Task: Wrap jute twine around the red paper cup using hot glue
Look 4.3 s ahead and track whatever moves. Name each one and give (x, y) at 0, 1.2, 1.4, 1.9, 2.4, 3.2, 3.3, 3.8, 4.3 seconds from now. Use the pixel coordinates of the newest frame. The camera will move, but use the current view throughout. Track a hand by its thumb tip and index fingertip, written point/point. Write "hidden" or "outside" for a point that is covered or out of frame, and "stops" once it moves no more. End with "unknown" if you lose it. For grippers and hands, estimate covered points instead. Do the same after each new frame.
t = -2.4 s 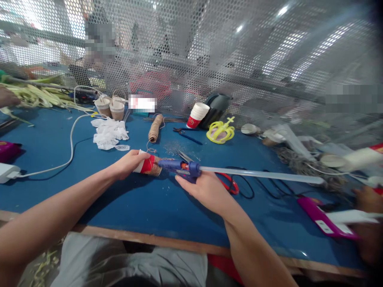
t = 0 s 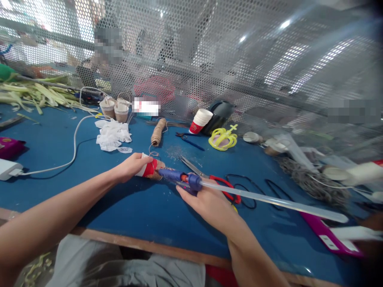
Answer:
blue hot glue gun: (183, 179) (188, 170) (189, 170) (184, 178) (184, 180) (188, 169) (189, 169) (190, 169) (193, 169)
left hand: (156, 159)/(158, 167) (158, 164)/(155, 171) (157, 165)/(155, 172) (156, 162)/(158, 169) (156, 161)/(156, 169) (156, 164)/(151, 172) stops
right hand: (181, 184)/(181, 186) (184, 178)/(182, 183) (184, 178)/(184, 186) (181, 186)/(179, 185) (181, 187)/(178, 186) (183, 178)/(182, 183) (183, 177)/(182, 182) (184, 178)/(187, 188) (185, 179)/(193, 192)

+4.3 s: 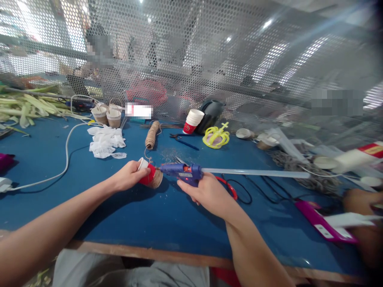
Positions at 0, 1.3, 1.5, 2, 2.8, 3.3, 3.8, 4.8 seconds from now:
red paper cup partly wrapped in twine: (150, 175) (150, 169) (150, 169) (148, 168) (152, 173) (160, 189) (156, 186) (159, 190)
blue hot glue gun: (184, 171) (186, 160) (186, 161) (197, 146) (195, 156) stops
strand of jute twine: (147, 155) (147, 155) (147, 155) (147, 155) (147, 155) (160, 169) (175, 168) (170, 169)
left hand: (151, 169)/(146, 178) (150, 166)/(146, 175) (149, 165)/(144, 175) (149, 162)/(144, 171) (152, 171)/(145, 181) (160, 191)/(148, 199) (161, 175)/(158, 181) (162, 183)/(157, 190)
right hand: (179, 180)/(187, 193) (180, 170)/(186, 175) (181, 171)/(187, 177) (191, 153)/(192, 159) (174, 148)/(173, 157) (159, 166)/(157, 165) (178, 152)/(179, 158) (169, 155)/(172, 161)

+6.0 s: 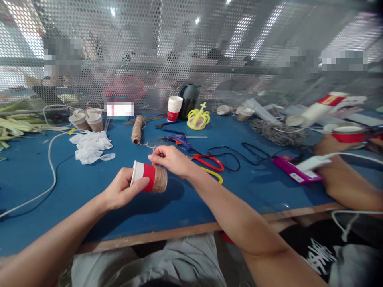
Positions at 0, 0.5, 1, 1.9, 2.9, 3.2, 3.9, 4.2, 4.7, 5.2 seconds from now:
red paper cup partly wrapped in twine: (150, 178) (139, 165) (139, 163) (139, 163) (144, 160) (151, 168) stops
strand of jute twine: (152, 156) (149, 150) (142, 148) (138, 147) (149, 151) stops
left hand: (148, 178)/(140, 190) (136, 154)/(140, 157) (135, 154)/(140, 156) (139, 155)/(144, 155) (151, 167)/(151, 160) (156, 176)/(153, 170) (156, 180)/(151, 174) stops
right hand: (148, 157)/(154, 163) (153, 145)/(155, 149) (146, 163)/(145, 147) (148, 163)/(145, 148) (152, 160)/(150, 152) (153, 154)/(150, 157) (153, 160)/(156, 160) (152, 160)/(155, 161) (154, 157)/(157, 159) (154, 159)/(159, 164)

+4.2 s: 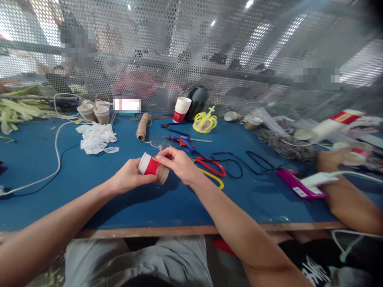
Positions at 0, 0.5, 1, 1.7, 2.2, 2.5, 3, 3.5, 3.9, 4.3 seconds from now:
red paper cup partly wrapped in twine: (154, 167) (152, 165) (152, 167) (152, 166) (156, 171) (159, 174) (162, 178) (152, 162) (147, 157) (143, 152)
blue hot glue gun: (185, 143) (185, 143) (185, 143) (185, 143) (185, 143) (185, 143) (185, 143) (183, 141) (181, 131) (181, 145)
strand of jute twine: (159, 150) (159, 148) (157, 149) (157, 148) (149, 151) (150, 151) (126, 163) (132, 149) stops
left hand: (158, 178)/(154, 171) (158, 177)/(154, 169) (158, 177)/(156, 172) (158, 169)/(158, 167) (161, 180)/(160, 177) (162, 184)/(161, 182) (163, 189)/(162, 186) (157, 171)/(158, 169) (152, 165)/(153, 163) (148, 160)/(150, 158)
right hand: (156, 157)/(159, 158) (158, 154)/(161, 157) (157, 156)/(162, 161) (157, 157)/(161, 160) (153, 157)/(153, 160) (149, 147)/(146, 146) (122, 161)/(122, 163) (184, 144)/(186, 141) (180, 142)/(180, 140) (174, 156)/(177, 161)

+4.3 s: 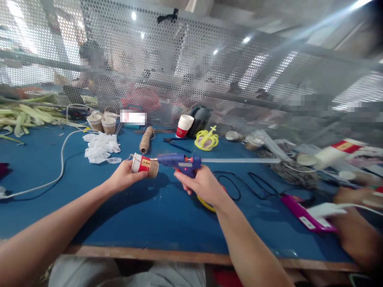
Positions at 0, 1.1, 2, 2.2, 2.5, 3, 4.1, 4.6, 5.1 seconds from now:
blue hot glue gun: (183, 163) (178, 169) (176, 171) (175, 172) (176, 170) (175, 174) (177, 173) stops
right hand: (175, 173)/(178, 178) (175, 177)/(178, 184) (175, 179)/(175, 184) (174, 181)/(174, 185) (175, 179)/(174, 181) (174, 181)/(173, 180) (176, 181)/(177, 187) stops

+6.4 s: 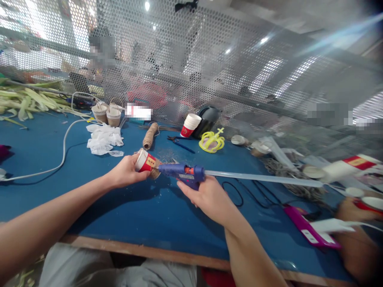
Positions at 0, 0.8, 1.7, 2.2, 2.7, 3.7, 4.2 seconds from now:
red paper cup partly wrapped in twine: (148, 163) (151, 167) (149, 165) (148, 164) (151, 167) (153, 168) (157, 184)
blue hot glue gun: (184, 171) (191, 166) (186, 171) (184, 172) (188, 164) (180, 149) (186, 152)
left hand: (149, 173)/(152, 166) (150, 176)/(150, 174) (150, 175)/(152, 170) (150, 173)/(152, 167) (150, 176)/(150, 173) (150, 178)/(149, 177) (151, 193)/(154, 195)
right hand: (181, 181)/(183, 191) (183, 176)/(195, 191) (181, 180)/(184, 189) (179, 182)/(183, 193) (181, 174)/(191, 186) (178, 148)/(180, 152) (145, 170)/(151, 167)

